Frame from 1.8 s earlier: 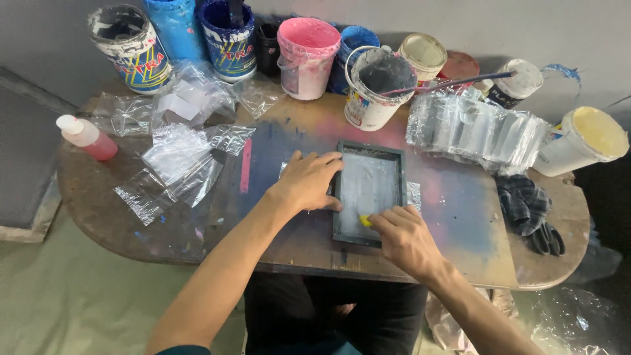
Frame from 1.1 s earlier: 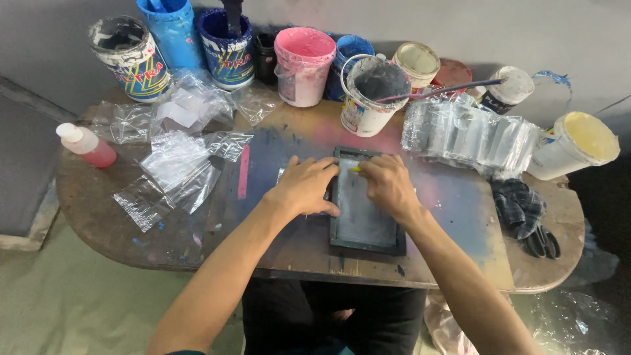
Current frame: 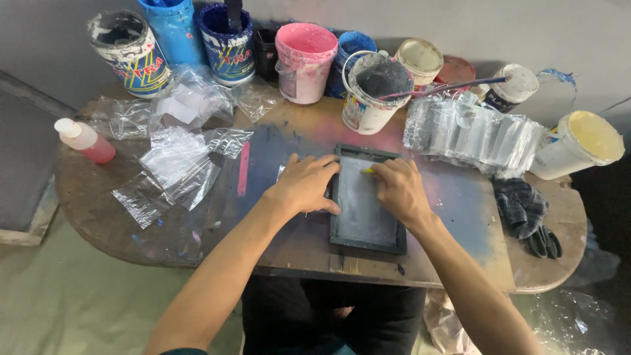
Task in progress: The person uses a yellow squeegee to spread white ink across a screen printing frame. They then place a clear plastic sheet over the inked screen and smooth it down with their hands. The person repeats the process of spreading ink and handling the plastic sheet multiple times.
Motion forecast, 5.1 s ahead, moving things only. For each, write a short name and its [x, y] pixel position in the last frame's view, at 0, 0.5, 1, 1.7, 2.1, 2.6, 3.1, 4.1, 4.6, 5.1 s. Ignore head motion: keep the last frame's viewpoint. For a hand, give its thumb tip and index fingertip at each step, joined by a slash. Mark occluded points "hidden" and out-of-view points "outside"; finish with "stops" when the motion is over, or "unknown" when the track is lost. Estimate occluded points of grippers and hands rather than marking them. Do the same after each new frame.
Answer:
yellow squeegee: [369, 171] [366, 224] [363, 157] [365, 221] [371, 161] [365, 230] [371, 166] [371, 195] [367, 197] [374, 207]
right hand: [376, 171]/[372, 171] [379, 224]/[369, 223] [367, 160]/[368, 159] [372, 222]/[370, 219] [376, 163]/[376, 159] [379, 231]/[369, 237] [380, 167]/[378, 160] [379, 197]/[375, 192] [379, 196]/[371, 197] [380, 210]/[377, 205]

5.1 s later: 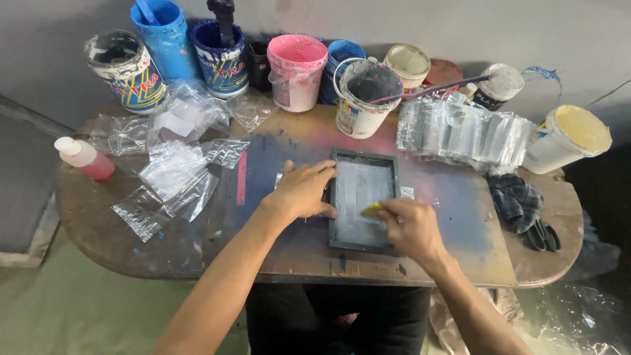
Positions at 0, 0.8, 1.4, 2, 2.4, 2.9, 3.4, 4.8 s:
yellow squeegee: [372, 209] [351, 226] [350, 160] [347, 232] [371, 184] [357, 177] [356, 227] [397, 210]
left hand: [336, 216]/[335, 174] [336, 214]/[334, 174] [336, 216]/[335, 174] [339, 216]/[334, 174] [337, 217]/[334, 174] [335, 215]/[334, 174] [335, 215]/[334, 175] [343, 202]/[335, 174]
right hand: [378, 211]/[375, 207] [369, 228]/[357, 233] [359, 162]/[357, 160] [362, 226]/[350, 230] [381, 185]/[378, 181] [368, 177]/[362, 179] [373, 230]/[360, 233] [399, 205]/[408, 200]

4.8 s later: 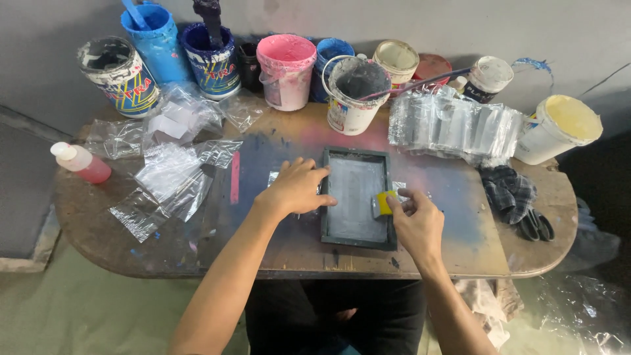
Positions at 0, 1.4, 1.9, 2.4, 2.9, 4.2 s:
yellow squeegee: [385, 203] [346, 200] stops
small dark screen printing frame: [358, 197] [360, 197] [360, 197] [348, 191] [316, 193] [318, 193]
left hand: [335, 198]/[327, 170] [332, 181]/[321, 179] [332, 182]/[321, 181] [317, 172]/[304, 173] [286, 173]/[277, 172] [288, 178]/[279, 179]
right hand: [391, 199]/[400, 194] [408, 218]/[407, 191] stops

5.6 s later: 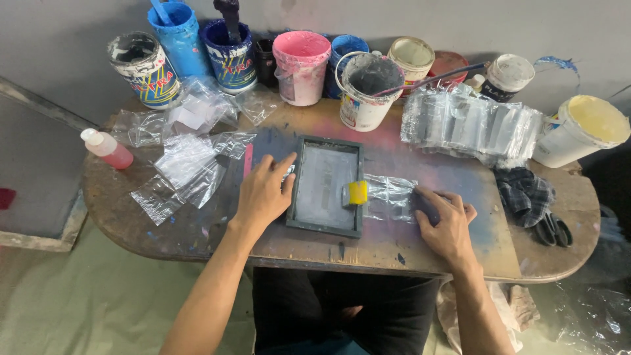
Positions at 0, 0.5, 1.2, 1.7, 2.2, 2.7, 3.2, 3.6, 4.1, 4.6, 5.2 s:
yellow squeegee: [356, 192] [356, 192] [356, 192] [348, 182] [329, 164] [328, 164] [322, 203] [329, 162] [315, 204] [334, 154] [319, 206]
left hand: [293, 177]/[293, 156] [301, 181]/[299, 168] [296, 177]/[297, 170] [295, 176]/[296, 170] [294, 175]/[295, 167] [294, 175]/[295, 166] [294, 176]/[297, 162] [294, 175]/[295, 165] stops
right hand: [418, 214]/[418, 190] [418, 214]/[418, 190] [417, 196]/[416, 185] [353, 180]/[362, 186] [324, 169]/[335, 167] [332, 166]/[332, 163] [328, 206]/[328, 208] [338, 162]/[334, 157] [318, 204]/[319, 207] [340, 154]/[339, 149] [326, 205]/[324, 208]

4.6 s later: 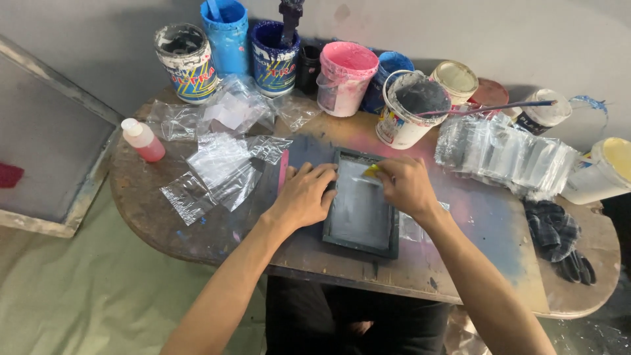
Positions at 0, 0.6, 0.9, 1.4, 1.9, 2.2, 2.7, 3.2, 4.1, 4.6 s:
yellow squeegee: [371, 172] [355, 225] [358, 216] [355, 165] [352, 225] [363, 195] [361, 177] [352, 222] [351, 222] [370, 188]
right hand: [378, 173]/[378, 168] [364, 225]/[360, 227] [368, 217]/[364, 217] [361, 166]/[362, 167] [363, 224]/[357, 229] [370, 195]/[368, 191] [368, 178]/[364, 180] [364, 220]/[356, 225] [363, 221]/[354, 227] [379, 187]/[376, 184]

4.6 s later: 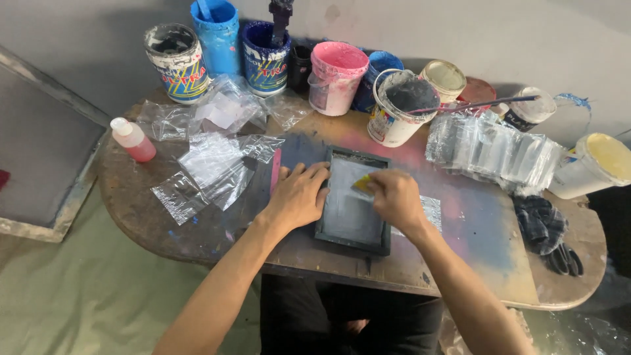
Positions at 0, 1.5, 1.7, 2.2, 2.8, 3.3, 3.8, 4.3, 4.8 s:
yellow squeegee: [363, 183] [353, 160] [348, 184] [355, 205] [344, 173] [349, 206] [356, 173] [351, 227] [354, 163]
right hand: [372, 183]/[369, 179] [361, 160]/[358, 159] [356, 182]/[352, 188] [363, 204]/[359, 206] [352, 171]/[348, 177] [361, 202]/[352, 206] [366, 172]/[361, 177] [368, 224]/[356, 228] [362, 164]/[359, 160]

